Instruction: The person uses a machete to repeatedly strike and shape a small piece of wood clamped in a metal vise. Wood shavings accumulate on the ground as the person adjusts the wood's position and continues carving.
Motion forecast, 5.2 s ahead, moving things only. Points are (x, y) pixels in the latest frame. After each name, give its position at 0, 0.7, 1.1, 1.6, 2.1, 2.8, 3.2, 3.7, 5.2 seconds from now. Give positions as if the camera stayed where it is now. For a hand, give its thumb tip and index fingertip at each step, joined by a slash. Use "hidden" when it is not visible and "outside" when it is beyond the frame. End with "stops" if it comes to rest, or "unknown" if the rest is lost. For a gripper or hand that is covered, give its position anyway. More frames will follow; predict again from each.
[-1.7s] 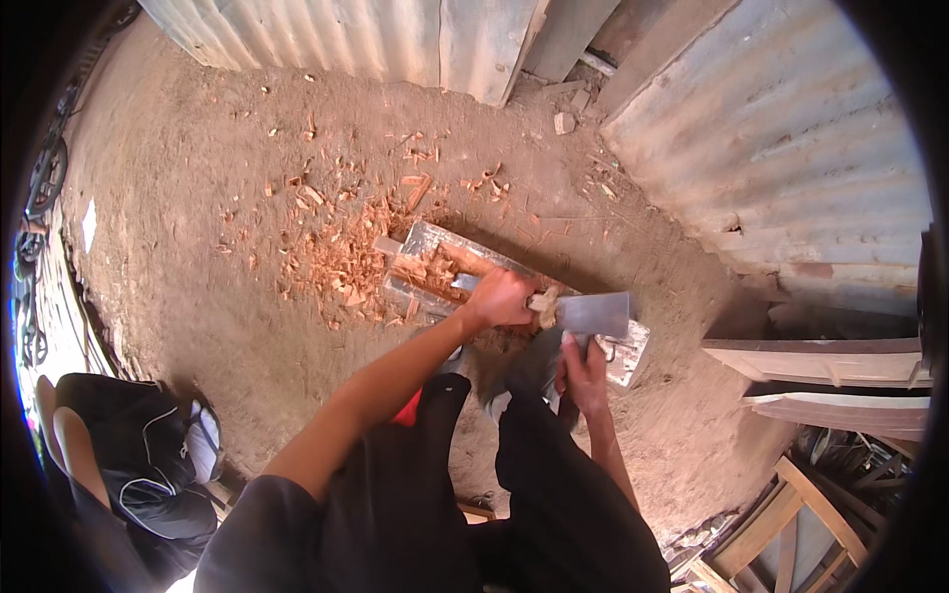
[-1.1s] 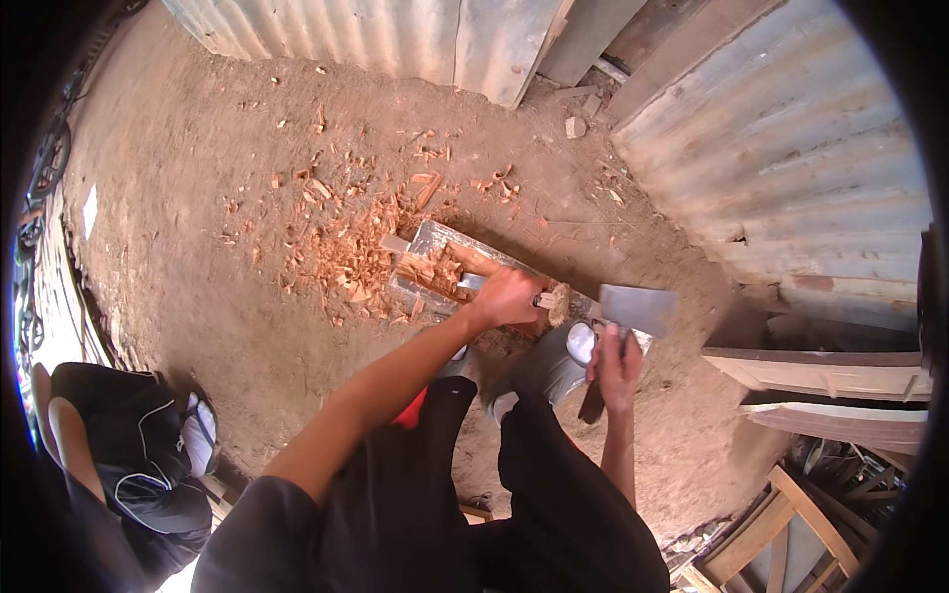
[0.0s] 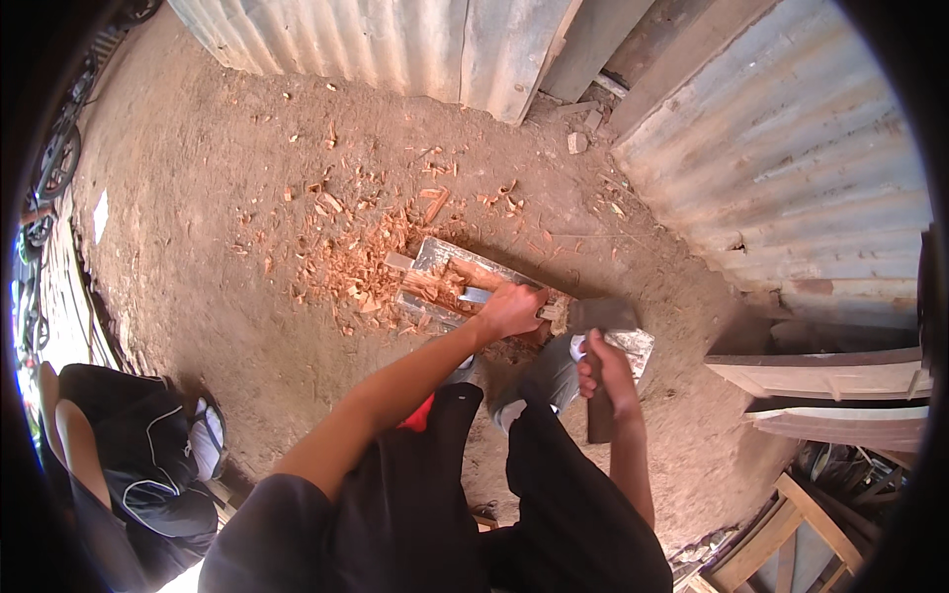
hatchet with dark wooden handle: (598, 328) (630, 343) (626, 372) (631, 365) (591, 335) (618, 320) (612, 329) (597, 328) (589, 313)
chisel with frayed wooden handle: (513, 304) (511, 308) (504, 324) (509, 314) (510, 302) (510, 301) (508, 296) (503, 300) (508, 286)
left hand: (537, 315)/(539, 301) (534, 325)/(539, 304) (517, 353)/(534, 331) (532, 324)/(538, 305) (537, 306)/(539, 292) (542, 310)/(537, 292) (535, 302)/(534, 284) (537, 301)/(535, 285) (540, 293)/(536, 272)
right hand: (597, 329)/(585, 349) (631, 345)/(616, 358) (628, 374)/(613, 386) (631, 369)/(615, 382) (586, 348)/(579, 358) (607, 328)/(594, 338) (598, 331)/(586, 344) (595, 341)/(583, 355) (570, 333)/(571, 337)

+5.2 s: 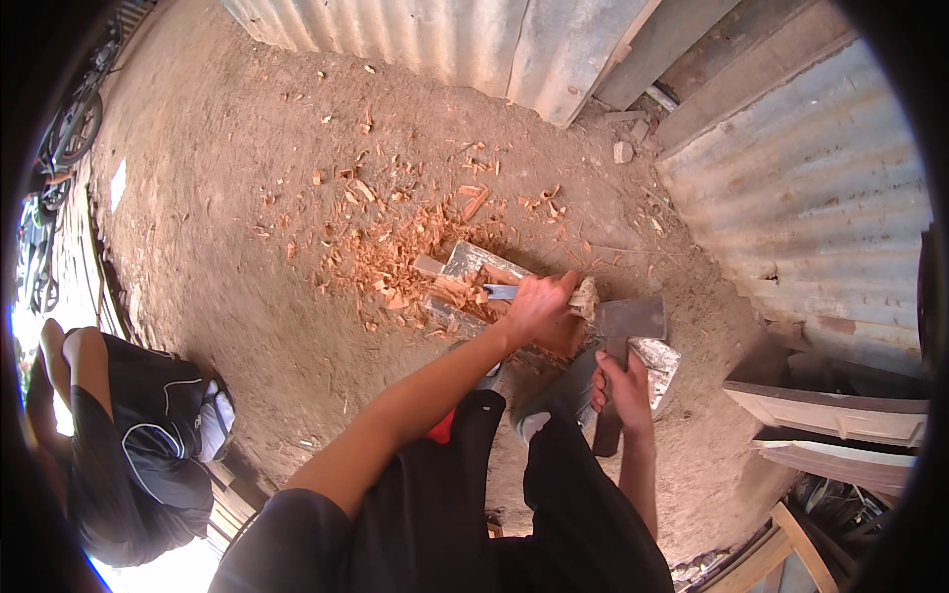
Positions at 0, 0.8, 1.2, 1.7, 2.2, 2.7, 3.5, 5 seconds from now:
hatchet with dark wooden handle: (623, 332) (622, 340) (620, 347) (617, 311) (636, 312) (637, 356) (638, 367) (637, 371)
chisel with frayed wooden handle: (540, 295) (522, 308) (532, 302) (530, 291) (514, 316) (548, 356) (449, 258) (488, 300)
left hand: (572, 305)/(569, 282) (551, 310)/(550, 298) (557, 317)/(569, 288) (562, 296)/(553, 278) (543, 331)/(537, 312) (553, 383)/(567, 368) (458, 241)/(446, 256) (502, 280)/(492, 293)
right hand: (601, 352)/(602, 355) (604, 371)/(605, 370) (606, 369)/(605, 373) (618, 317)/(607, 337) (632, 326)/(621, 349) (632, 367)/(618, 380) (631, 380)/(620, 391) (633, 384)/(619, 393)

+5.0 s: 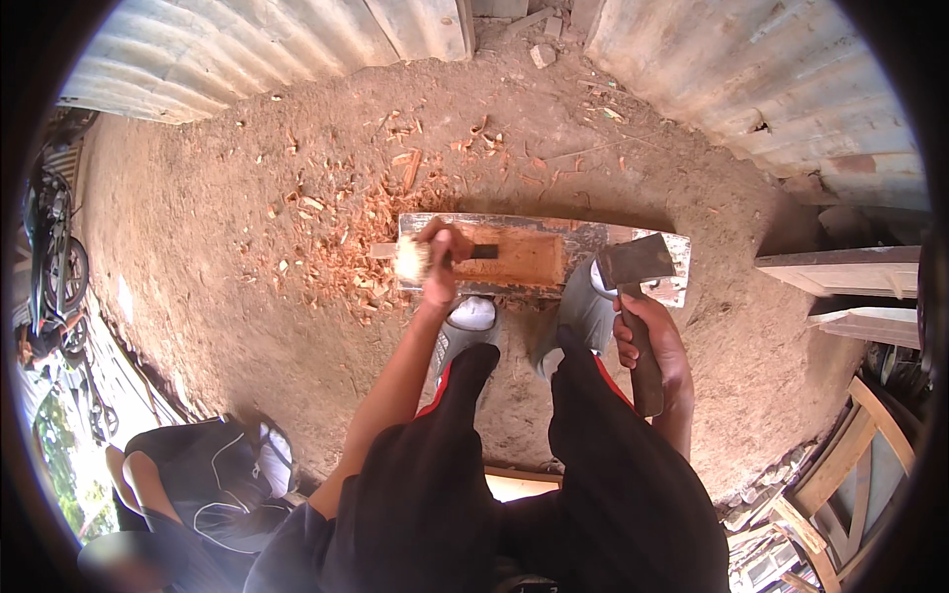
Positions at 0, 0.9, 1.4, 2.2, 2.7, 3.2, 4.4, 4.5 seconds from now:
hatchet with dark wooden handle: (632, 277) (637, 281) (634, 282) (633, 284) (631, 285) (660, 270) (661, 245) (661, 243)
chisel with frayed wooden handle: (445, 255) (373, 268) (406, 270) (330, 276) (420, 261) (468, 268) (492, 256) (493, 257)
left hand: (449, 231)/(449, 247) (385, 247)/(374, 261) (398, 247)/(401, 264) (329, 256)/(338, 257) (422, 233)/(422, 249) (501, 273)/(498, 247) (537, 268)/(517, 251) (538, 270)/(517, 252)
right hand: (630, 293)/(620, 308) (638, 296)/(625, 309) (633, 296)/(623, 310) (634, 296)/(622, 309) (634, 298)/(622, 312) (648, 291)/(642, 298) (657, 264)/(639, 274) (656, 261)/(637, 271)

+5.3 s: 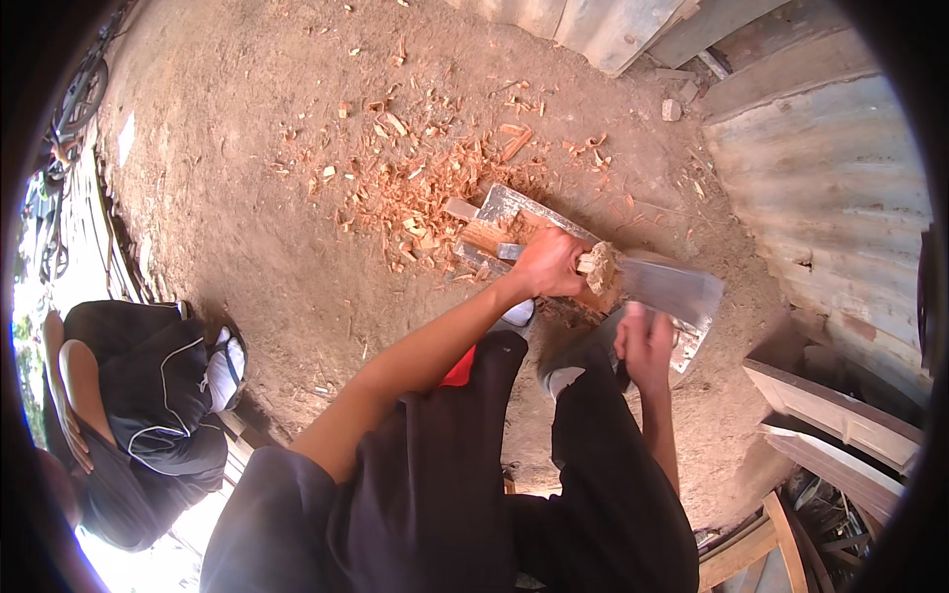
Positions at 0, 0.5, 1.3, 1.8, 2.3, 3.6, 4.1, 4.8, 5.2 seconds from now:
hatchet with dark wooden handle: (658, 299) (662, 296) (636, 301) (666, 313) (638, 287) (677, 317) (637, 322) (613, 304) (622, 301)
chisel with frayed wooden handle: (555, 261) (544, 273) (542, 263) (540, 263) (538, 264) (538, 272) (541, 267) (531, 263) (533, 263)
left hand: (577, 275)/(574, 264) (570, 290)/(574, 275) (567, 279)/(570, 264) (568, 279)/(569, 264) (571, 274)/(570, 264) (555, 293)/(557, 278) (561, 288)/(567, 273) (551, 281)/(564, 261) (559, 279)/(577, 258)
right hand: (632, 303)/(629, 308) (638, 305)/(630, 313) (621, 312)/(616, 329) (625, 312)/(621, 324) (626, 303)/(623, 321) (654, 323)/(655, 326) (602, 321)/(608, 310) (599, 312)/(606, 313) (605, 313)/(612, 300)

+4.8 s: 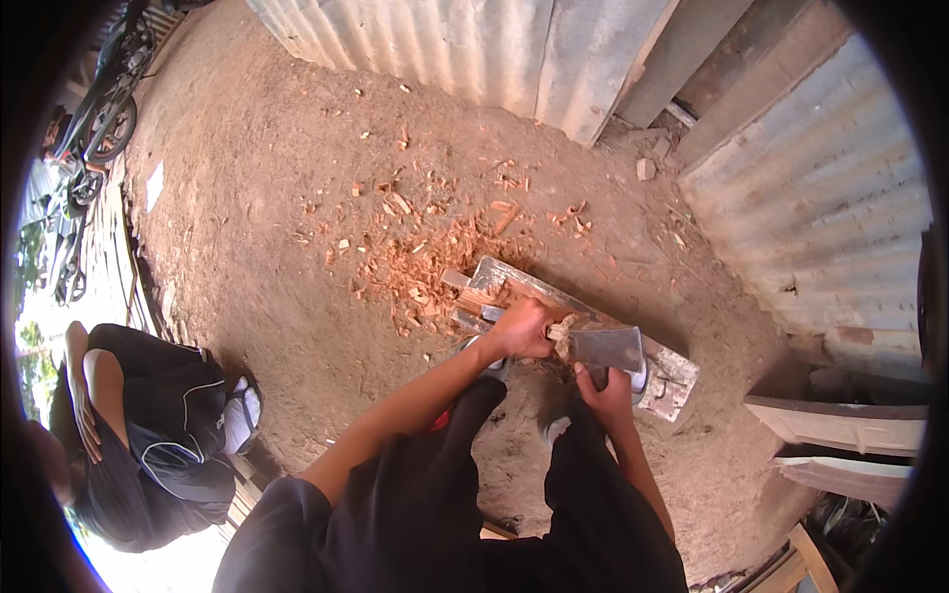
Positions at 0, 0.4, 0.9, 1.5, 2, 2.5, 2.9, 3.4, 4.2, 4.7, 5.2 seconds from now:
hatchet with dark wooden handle: (602, 357) (609, 353) (602, 356) (624, 361) (624, 346) (611, 353) (603, 350) (614, 354) (781, 363) (575, 376) (607, 361)
chisel with frayed wooden handle: (528, 326) (529, 325) (522, 323) (534, 322) (527, 321) (529, 321) (523, 322) (505, 319) (552, 341) stops
left hand: (546, 341)/(558, 323) (552, 338)/(569, 318) (542, 340)/(561, 318) (557, 337)/(570, 319) (555, 337)/(570, 318) (551, 337)/(566, 318) (544, 338)/(572, 312) (533, 338)/(533, 326) (565, 366)/(566, 354) (558, 373)/(560, 355) (556, 361)/(572, 344)
right hand: (589, 365)/(597, 366) (593, 365)/(600, 353) (582, 361)/(587, 350) (596, 366)/(600, 363) (603, 358)/(611, 353) (597, 368)/(601, 360) (595, 369)/(601, 354) (596, 368)/(604, 356) (768, 406)/(757, 393) (556, 421)/(571, 398) (568, 401)/(603, 380)

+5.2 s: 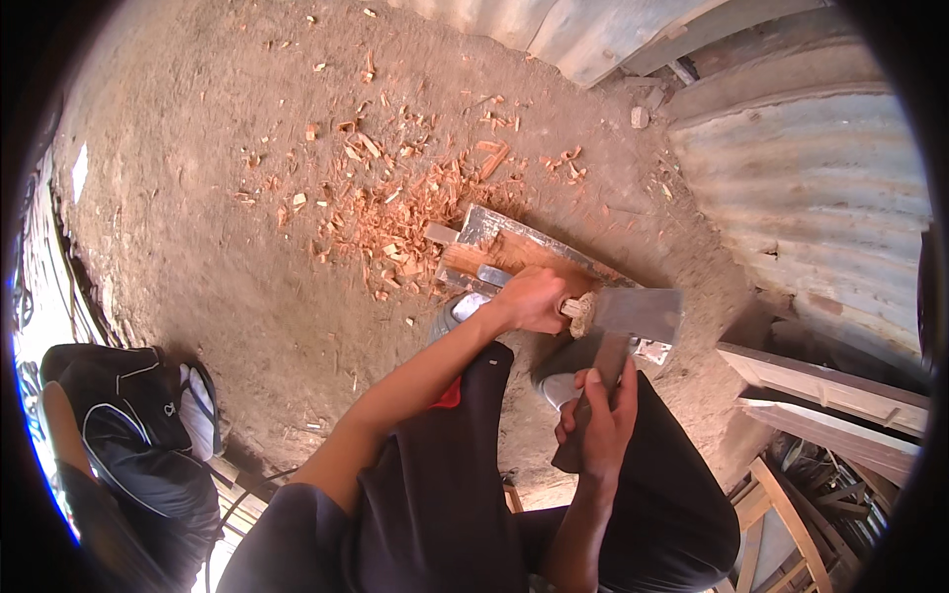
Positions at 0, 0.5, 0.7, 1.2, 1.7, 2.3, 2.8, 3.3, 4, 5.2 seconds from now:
hatchet with dark wooden handle: (626, 328) (612, 346) (761, 437) (765, 403) (619, 337) (642, 341) (603, 337) (626, 344) (647, 333) (602, 328)
chisel with frayed wooden handle: (537, 296) (532, 289) (536, 291) (529, 287) (526, 288) (530, 284) (526, 288) (517, 285) (531, 284) (517, 281)
left hand: (550, 317)/(566, 298) (556, 312)/(562, 295) (556, 312)/(562, 296) (552, 307)/(556, 293) (546, 307)/(546, 295) (548, 304)/(548, 290) (547, 307)/(550, 291) (539, 302)/(556, 280) (552, 302)/(563, 283) (538, 297)/(548, 279)
right hand: (592, 374)/(618, 345) (590, 403)/(606, 369) (707, 515)/(735, 463) (694, 425)/(706, 414) (576, 370)/(581, 370) (603, 387)/(604, 387) (578, 373)/(581, 378) (574, 367)/(574, 369) (618, 362)/(608, 368) (591, 351)/(577, 365)

